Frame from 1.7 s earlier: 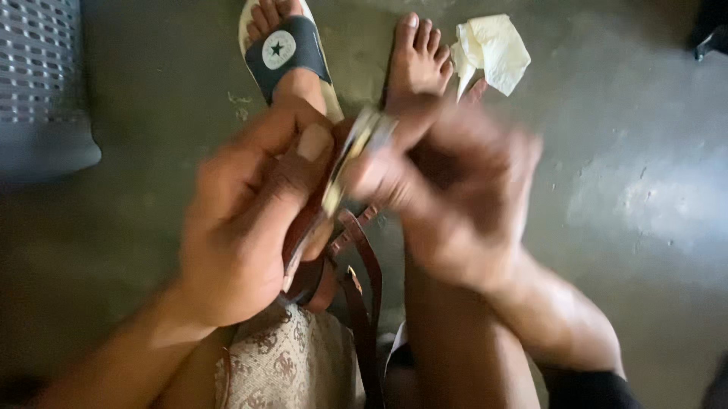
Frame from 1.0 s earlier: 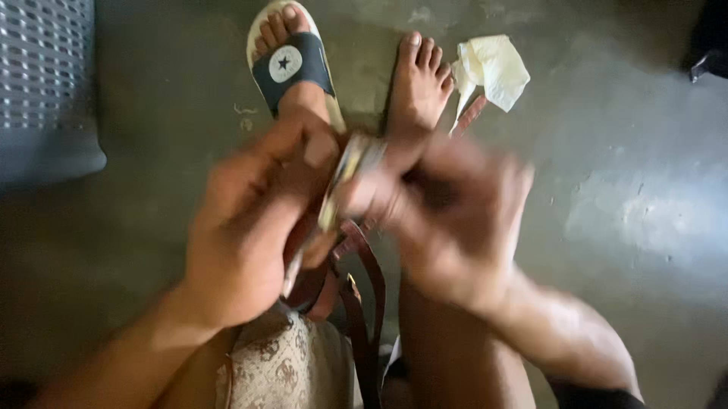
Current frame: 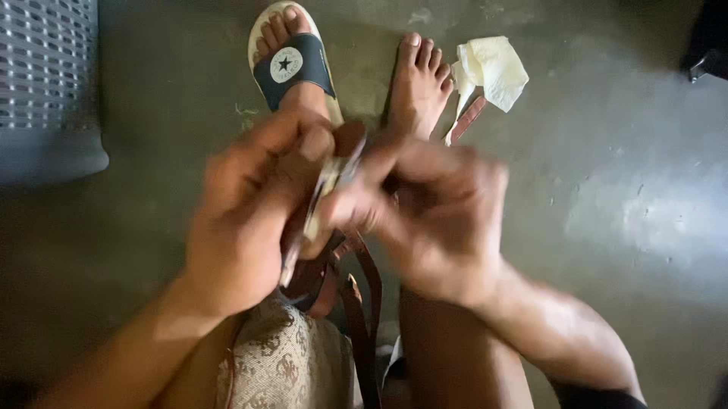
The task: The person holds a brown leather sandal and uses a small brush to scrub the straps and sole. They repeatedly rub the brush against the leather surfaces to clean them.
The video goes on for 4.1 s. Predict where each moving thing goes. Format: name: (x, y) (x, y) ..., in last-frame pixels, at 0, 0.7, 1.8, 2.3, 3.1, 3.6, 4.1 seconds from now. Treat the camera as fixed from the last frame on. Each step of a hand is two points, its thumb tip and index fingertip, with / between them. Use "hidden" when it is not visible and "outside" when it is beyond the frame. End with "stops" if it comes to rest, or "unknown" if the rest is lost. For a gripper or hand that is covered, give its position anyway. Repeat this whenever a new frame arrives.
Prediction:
brown leather strap: (312, 214) (320, 193) (299, 215) (300, 198) (302, 191) (310, 209) (299, 187)
folded gray and yellow sandpaper: (328, 193) (383, 113) (335, 166) (349, 116) (353, 100) (310, 210) (348, 88)
left hand: (322, 142)/(329, 188) (322, 139)/(316, 197) (316, 142)/(320, 195) (304, 127)/(310, 188) (307, 122)/(316, 179) (311, 148)/(308, 202) (303, 124)/(317, 175)
right hand: (334, 211)/(330, 211) (386, 111)/(412, 149) (335, 176)/(355, 180) (349, 124)/(397, 158) (354, 102)/(397, 145) (311, 228)/(337, 219) (350, 94)/(372, 122)

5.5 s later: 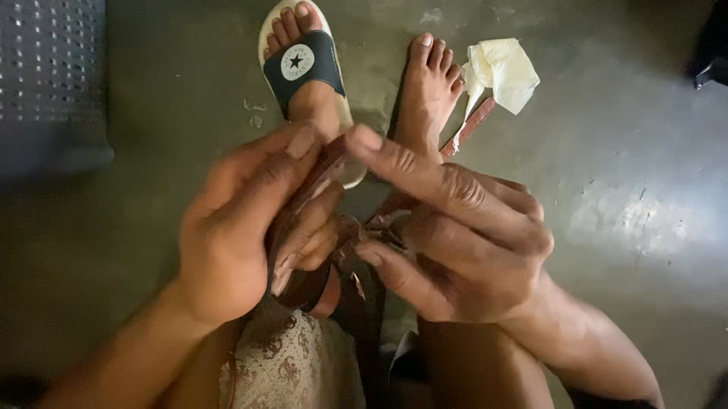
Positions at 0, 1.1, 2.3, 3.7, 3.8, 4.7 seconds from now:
brown leather strap: (300, 199) (299, 206) (325, 191) (358, 196) (355, 199) (326, 185)
folded gray and yellow sandpaper: (370, 231) (359, 255) (379, 205) (339, 247) (334, 248) (318, 214)
left hand: (304, 138)/(320, 200) (304, 141)/(303, 230) (321, 187)/(328, 182) (349, 157)/(316, 217) (347, 158)/(309, 220) (316, 144)/(306, 201)
right hand: (363, 219)/(422, 256) (342, 254)/(377, 268) (366, 216)/(399, 216) (340, 263)/(337, 252) (336, 264)/(333, 257) (326, 222)/(336, 225)

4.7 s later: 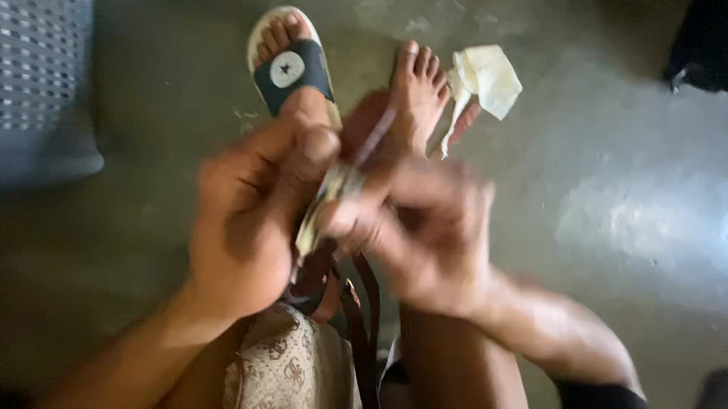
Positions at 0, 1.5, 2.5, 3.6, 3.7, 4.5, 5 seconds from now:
brown leather strap: (336, 180) (335, 200) (315, 193) (343, 193) (319, 178) (330, 174) (348, 184)
folded gray and yellow sandpaper: (325, 210) (311, 238) (351, 148) (324, 234) (338, 184) (327, 242) (318, 250)
left hand: (327, 140)/(315, 196) (328, 152)/(317, 213) (322, 145)/(320, 197) (308, 132)/(314, 185) (306, 125)/(318, 182) (310, 140)/(318, 158) (334, 159)/(326, 174)
right hand: (334, 216)/(342, 221) (315, 250)/(329, 247) (359, 151)/(372, 183) (339, 202)/(355, 221) (344, 181)/(352, 205) (336, 260)/(336, 250) (325, 276)/(319, 257)

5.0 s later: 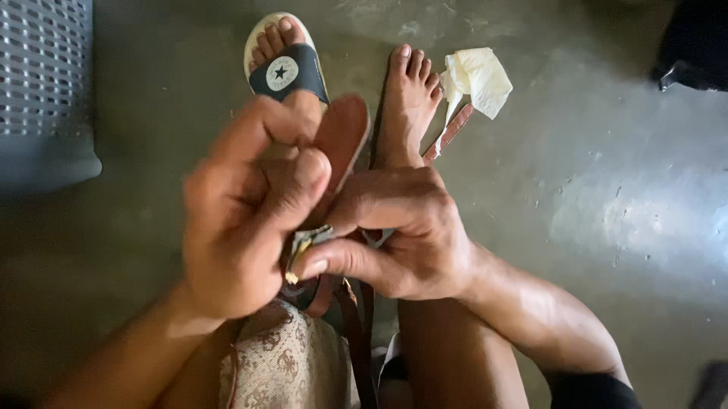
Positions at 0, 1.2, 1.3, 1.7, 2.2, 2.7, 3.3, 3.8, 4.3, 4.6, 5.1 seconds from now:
brown leather strap: (330, 184) (291, 186) (277, 185) (273, 195) (282, 207) (290, 196) (302, 194) (306, 208) (301, 213) (299, 209) (284, 194)
folded gray and yellow sandpaper: (305, 248) (298, 199) (304, 151) (311, 144) (303, 200) (338, 135) (364, 132) (443, 112) (359, 163) (343, 170) (329, 128)
left hand: (315, 161)/(310, 175) (291, 146)/(295, 170) (288, 144)/(282, 164) (274, 136)/(281, 170) (292, 162)/(283, 187) (294, 150)/(298, 181) (310, 161)/(338, 181) (313, 177)/(310, 214) (319, 164)/(320, 204) (311, 165)/(330, 195) (289, 138)/(285, 176)
right hand: (311, 272)/(306, 255) (297, 216)/(352, 77) (311, 170)/(342, 187) (311, 146)/(342, 179) (300, 218)/(315, 226) (342, 138)/(365, 171) (378, 115)/(386, 161) (422, 117)/(453, 166) (358, 163)/(381, 187) (350, 168)/(370, 191) (336, 135)/(363, 176)

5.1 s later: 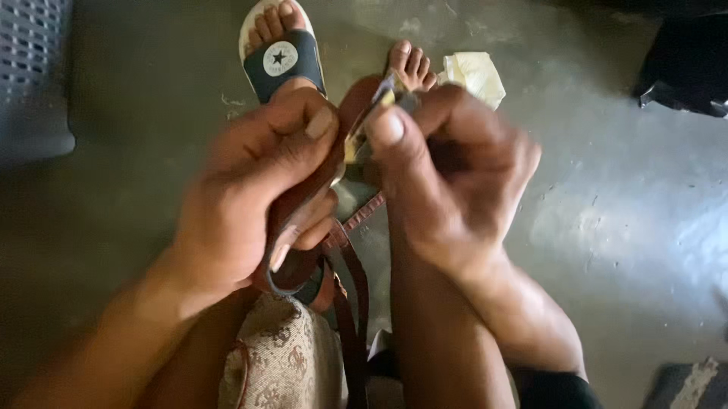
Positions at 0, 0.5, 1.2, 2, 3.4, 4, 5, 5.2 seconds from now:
brown leather strap: (316, 182) (322, 185) (312, 184) (316, 192) (325, 174) (355, 187) (339, 168) (342, 176)
folded gray and yellow sandpaper: (373, 117) (327, 199) (358, 120) (357, 145) (395, 148) (375, 196) (440, 117) (404, 141)
left hand: (328, 123)/(317, 163) (334, 143)/(318, 186) (323, 133)/(324, 178) (327, 136)/(328, 184) (308, 160)/(313, 167) (357, 163)/(331, 205) (326, 145)/(313, 196) (331, 140)/(335, 170)
right hand: (384, 124)/(399, 169) (326, 214)/(346, 225) (373, 115)/(380, 157) (363, 143)/(377, 156) (384, 158)/(403, 140) (385, 201)/(390, 184) (454, 122)/(456, 147) (428, 131)/(428, 152)

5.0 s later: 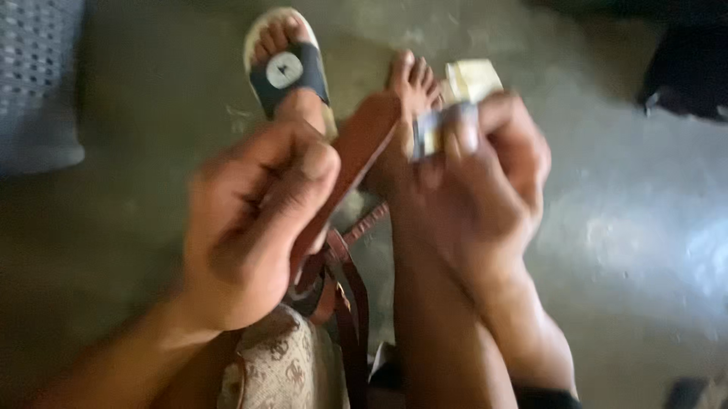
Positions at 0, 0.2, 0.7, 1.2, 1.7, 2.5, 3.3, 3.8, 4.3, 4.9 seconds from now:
brown leather strap: (339, 182) (342, 189) (317, 190) (325, 189) (315, 183) (351, 200) (336, 184) (330, 183) (326, 182) (331, 209)
folded gray and yellow sandpaper: (441, 130) (405, 154) (358, 171) (333, 217) (374, 139) (472, 130) (409, 131) (371, 175) (444, 137) (397, 160)
left hand: (326, 159)/(314, 209) (331, 154)/(336, 183) (312, 145)/(307, 179) (319, 156)/(322, 184) (312, 145)/(312, 176) (343, 171)/(351, 197) (337, 150)/(338, 178) (332, 145)/(341, 178) (319, 148)/(333, 191) (353, 154)/(355, 199)
right hand: (455, 134)/(457, 159) (428, 143)/(429, 164) (380, 156)/(388, 179) (351, 209)/(357, 214) (395, 118)/(419, 167) (503, 127)/(489, 148) (435, 119)/(427, 143) (394, 152)/(394, 165) (478, 132)/(464, 165) (427, 150)/(424, 168)

